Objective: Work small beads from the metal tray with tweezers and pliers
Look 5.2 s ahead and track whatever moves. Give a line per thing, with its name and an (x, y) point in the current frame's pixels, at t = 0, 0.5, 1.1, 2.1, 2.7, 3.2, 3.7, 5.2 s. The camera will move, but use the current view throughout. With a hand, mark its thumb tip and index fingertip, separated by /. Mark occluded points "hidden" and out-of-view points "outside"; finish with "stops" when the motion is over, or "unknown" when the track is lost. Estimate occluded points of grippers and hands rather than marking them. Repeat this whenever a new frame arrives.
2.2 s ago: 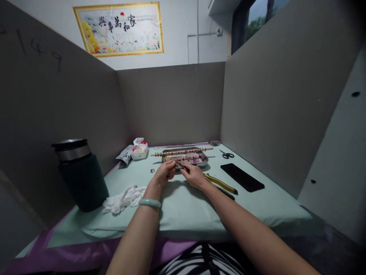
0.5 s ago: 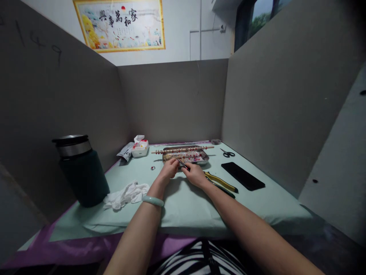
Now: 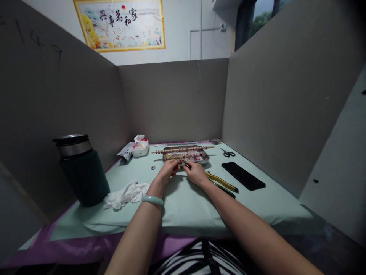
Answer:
small black-handled pliers: (186, 164) (185, 165) (180, 176) (186, 179) stops
right hand: (185, 166)/(184, 167) (183, 167)/(183, 169) (176, 180)/(182, 176) (233, 175)/(242, 165) (231, 176)/(243, 169) (259, 181)/(246, 175) (253, 171)/(241, 164) (264, 173)/(254, 167)

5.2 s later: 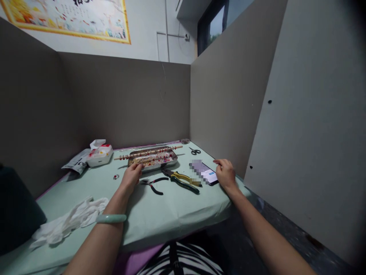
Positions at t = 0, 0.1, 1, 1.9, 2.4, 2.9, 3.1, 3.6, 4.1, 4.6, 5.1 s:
right hand: (220, 166)/(213, 163) (209, 166)/(202, 163) (150, 162)/(150, 166) (150, 162)/(151, 166) (150, 161)/(151, 165) (153, 159)/(154, 163) (154, 158)/(155, 162) (156, 157)/(157, 162) (154, 158)/(156, 163) (151, 161)/(152, 165) (154, 158)/(155, 163)

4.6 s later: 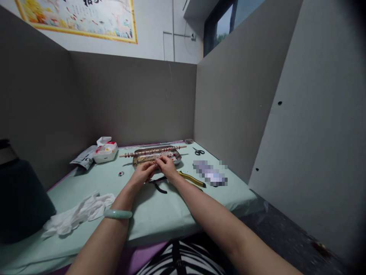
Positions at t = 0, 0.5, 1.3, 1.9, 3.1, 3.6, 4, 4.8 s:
small black-handled pliers: (157, 183) (157, 183) (157, 183) (157, 183) (149, 181) (161, 174) (157, 167) (150, 168)
left hand: (158, 165)/(156, 170) (158, 166)/(159, 169) (158, 164)/(155, 170) (157, 165)/(156, 170) (145, 160)/(143, 163) (144, 159)/(144, 161) (147, 160)/(144, 164) (148, 159)/(148, 162)
right hand: (156, 159)/(157, 163) (159, 156)/(160, 161) (155, 160)/(156, 164) (154, 161)/(157, 164) (147, 187)/(153, 181) (156, 166)/(157, 168) (158, 161)/(153, 161) (147, 169)/(147, 178)

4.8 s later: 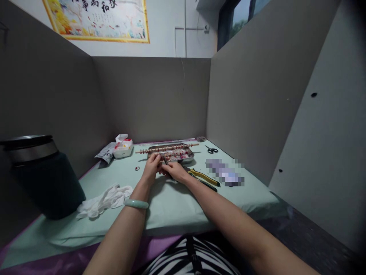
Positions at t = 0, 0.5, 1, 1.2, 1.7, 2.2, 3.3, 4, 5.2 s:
right hand: (162, 165)/(162, 173) (159, 169)/(159, 173) (163, 167)/(165, 170) (164, 168)/(166, 170) (166, 167)/(167, 168) (164, 166)/(165, 171) stops

